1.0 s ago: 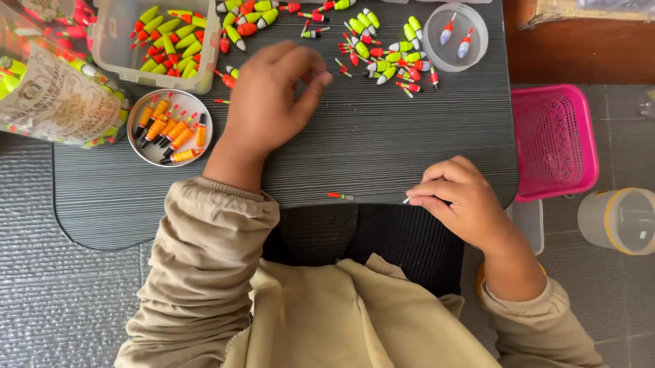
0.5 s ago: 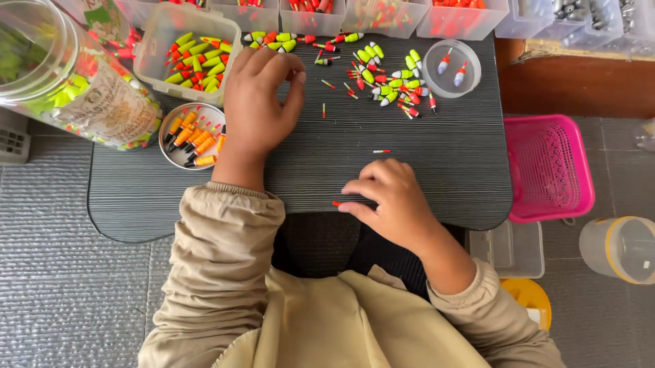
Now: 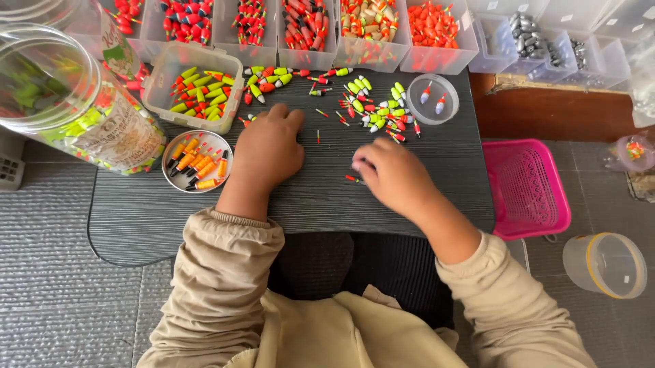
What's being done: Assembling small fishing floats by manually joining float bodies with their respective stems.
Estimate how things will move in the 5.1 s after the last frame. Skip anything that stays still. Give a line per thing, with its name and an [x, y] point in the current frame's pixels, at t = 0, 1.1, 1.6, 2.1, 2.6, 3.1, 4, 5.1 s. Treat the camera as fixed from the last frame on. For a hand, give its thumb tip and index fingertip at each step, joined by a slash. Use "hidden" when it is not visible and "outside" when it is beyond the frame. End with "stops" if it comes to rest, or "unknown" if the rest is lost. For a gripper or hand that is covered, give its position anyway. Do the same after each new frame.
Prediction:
yellow and white float body: hidden [303, 153] [340, 154] [340, 160] [345, 159] [330, 156] [332, 153] [339, 154]
red and black float stem: hidden [408, 134] [402, 137] [383, 154] stops
small red float stem: hidden hidden hidden [409, 157] [379, 156] [344, 155] [344, 149] hidden
left hand: [293, 146]/[293, 133] [301, 153]/[303, 146] [339, 155]/[339, 144] [343, 165]/[337, 153] [344, 165]/[339, 147] [334, 160]/[330, 152] [329, 155]/[329, 153] [331, 155]/[339, 155]
right hand: [359, 166]/[357, 159] [410, 132]/[407, 128] [384, 137]/[393, 140] [401, 144]/[398, 139] [413, 155]/[412, 156] [348, 151]/[344, 147] [346, 145]/[346, 145] [349, 147]/[346, 158]

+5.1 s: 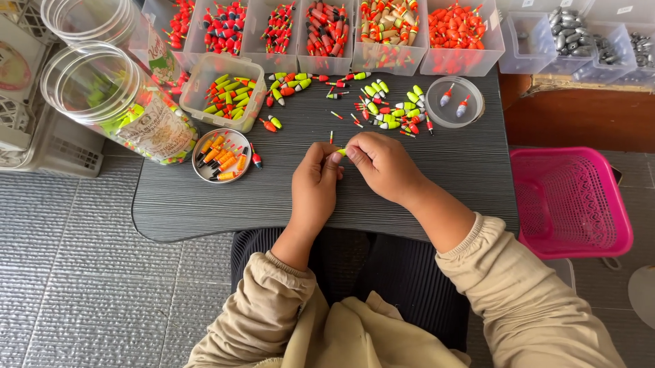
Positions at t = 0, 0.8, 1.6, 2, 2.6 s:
yellow and white float body: [341, 152] [318, 143] hidden hidden hidden
left hand: [334, 153]/[342, 154] [305, 149]/[309, 146] [361, 132]/[364, 116] [390, 130]/[396, 118] [376, 118]/[378, 101]
right hand: [350, 145]/[348, 156] [350, 144]/[351, 142] [411, 122]/[407, 118] [430, 118]/[427, 109] [391, 115]/[396, 112]

